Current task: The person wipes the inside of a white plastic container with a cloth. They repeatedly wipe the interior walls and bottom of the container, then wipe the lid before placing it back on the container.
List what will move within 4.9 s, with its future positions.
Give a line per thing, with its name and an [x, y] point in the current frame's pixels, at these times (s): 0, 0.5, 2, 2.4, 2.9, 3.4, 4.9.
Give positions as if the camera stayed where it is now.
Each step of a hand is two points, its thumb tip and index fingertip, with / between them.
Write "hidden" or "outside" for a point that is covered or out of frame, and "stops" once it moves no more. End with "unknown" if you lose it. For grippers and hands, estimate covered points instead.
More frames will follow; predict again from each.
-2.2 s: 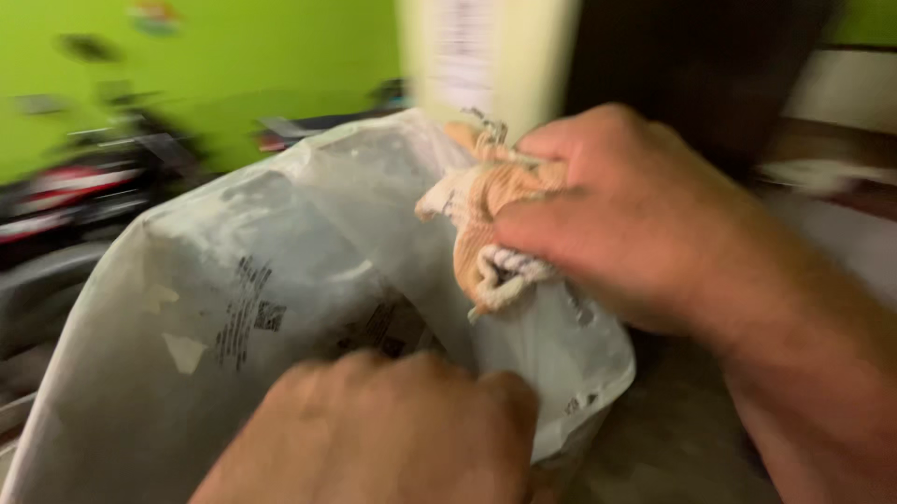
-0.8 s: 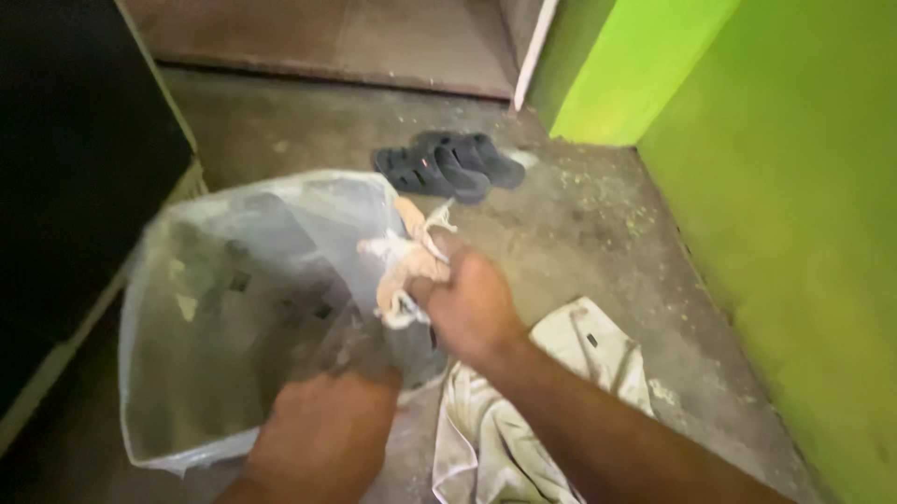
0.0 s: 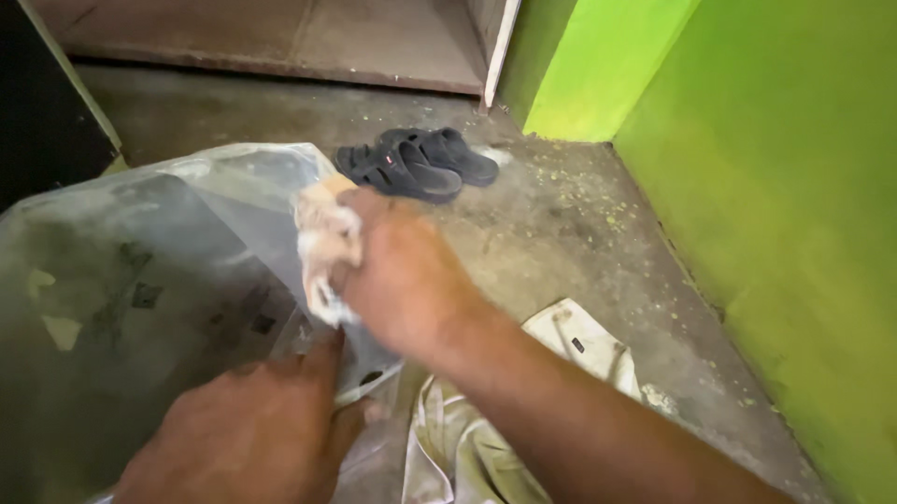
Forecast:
plastic bin with translucent liner: [182, 322] [136, 348] [177, 341] [181, 335] [183, 332] [174, 345] [491, 326]
peach and white cloth: [327, 245] [327, 273] [394, 244] [396, 247] [390, 276] [416, 265] [552, 225]
left hand: [353, 419]/[317, 348] [379, 364]/[347, 368] [373, 250]/[379, 252] [372, 247]/[379, 250] [368, 246]/[384, 257] [379, 259]/[368, 257] [415, 256]/[411, 241]
right hand: [341, 262]/[350, 203] [356, 286]/[345, 235] [407, 257]/[395, 231] [408, 256]/[391, 231] [405, 289]/[383, 251] [431, 255]/[402, 237] [551, 236]/[545, 202]

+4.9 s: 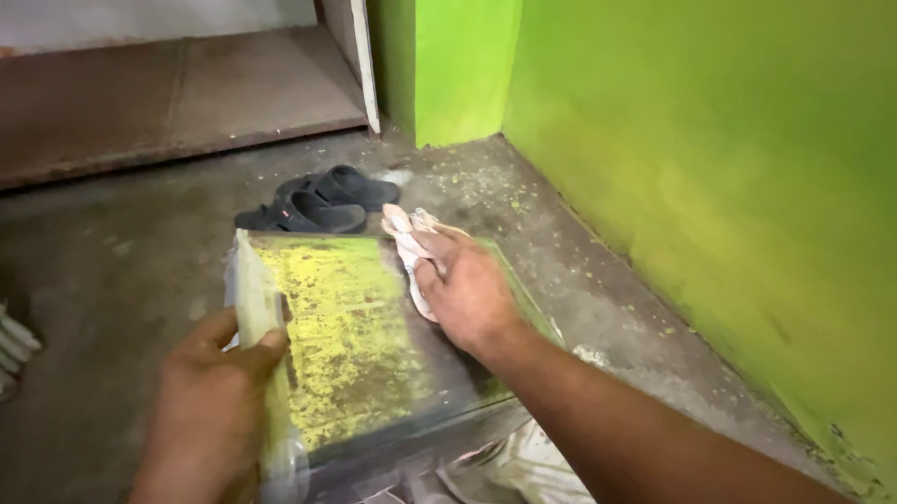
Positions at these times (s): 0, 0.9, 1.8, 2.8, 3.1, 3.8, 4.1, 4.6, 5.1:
plastic bin with translucent liner: [378, 364] [396, 366] [388, 371] [412, 358] [401, 370] [397, 336] [382, 330] [384, 351] [367, 347]
peach and white cloth: [413, 255] [315, 300] [336, 297] [413, 251] [303, 275] [358, 273] [420, 265] [407, 258] [429, 268]
left hand: [281, 324]/[283, 308] [279, 330]/[274, 315] [274, 322]/[264, 306] [389, 392]/[333, 279] [324, 315]/[291, 265] [373, 326]/[355, 275] [365, 312]/[365, 296] [340, 362]/[340, 320] [319, 332]/[319, 308]
right hand: [412, 266]/[404, 236] [332, 327]/[319, 278] [355, 316]/[351, 280] [418, 248]/[411, 221] [347, 272]/[319, 241] [379, 286]/[370, 256] [421, 270]/[417, 245] [398, 266]/[392, 239] [438, 272]/[434, 251]

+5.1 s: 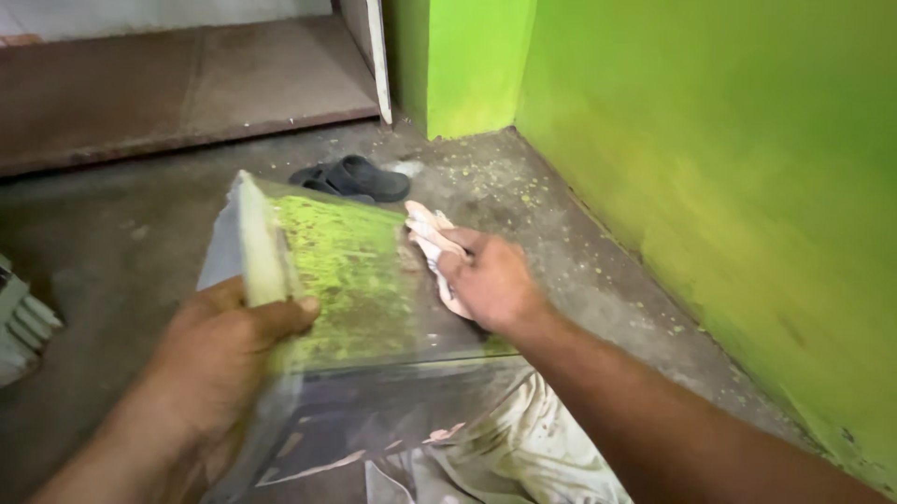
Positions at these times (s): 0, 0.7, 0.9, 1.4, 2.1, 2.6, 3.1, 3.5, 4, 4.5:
plastic bin with translucent liner: [371, 329] [394, 352] [347, 346] [336, 337] [346, 346] [355, 349] [344, 342] [316, 344] [330, 323] [251, 237]
peach and white cloth: [435, 255] [227, 214] [397, 171] [408, 201] [460, 220] [422, 225] [470, 224] [441, 200] [391, 189] [479, 213]
left hand: [324, 311]/[325, 289] [261, 242]/[283, 222] [233, 257]/[245, 250] [221, 218]/[235, 215] [237, 251]/[227, 259] [265, 264]/[253, 278] [263, 261]/[244, 286] [188, 257]/[199, 255] [255, 221]/[260, 216] [432, 280]/[460, 266]
right hand: [443, 259]/[439, 239] [306, 246]/[294, 167] [381, 208]/[381, 156] [398, 220]/[388, 166] [459, 235]/[461, 202] [430, 235]/[427, 211] [467, 230]/[467, 218] [442, 220]/[442, 185] [399, 228]/[384, 176] [439, 128]/[463, 204]

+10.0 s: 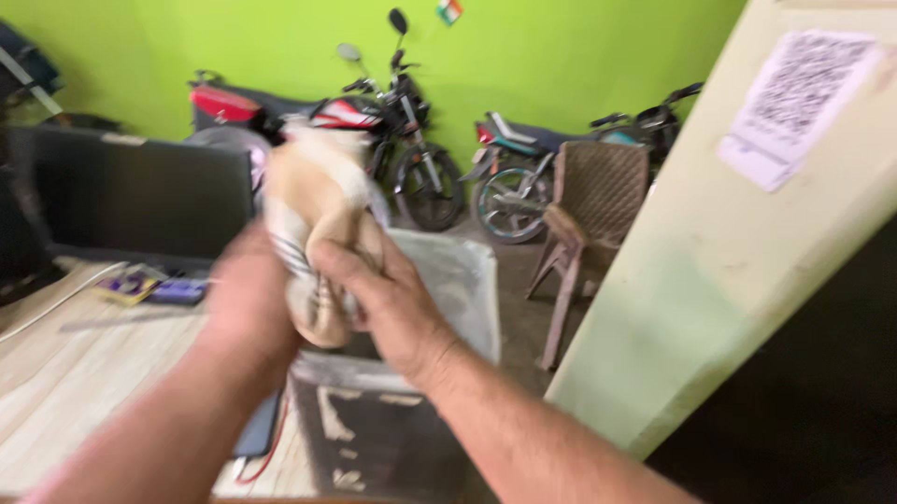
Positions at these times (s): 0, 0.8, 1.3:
plastic bin with translucent liner: [399, 357] [404, 342] [361, 348]
peach and white cloth: [320, 224] [468, 290] [457, 309]
left hand: [302, 239]/[323, 226] [419, 373]/[411, 342] [409, 413]/[386, 387]
right hand: [335, 251]/[333, 224] [477, 292]/[472, 274] [460, 290]/[456, 275]

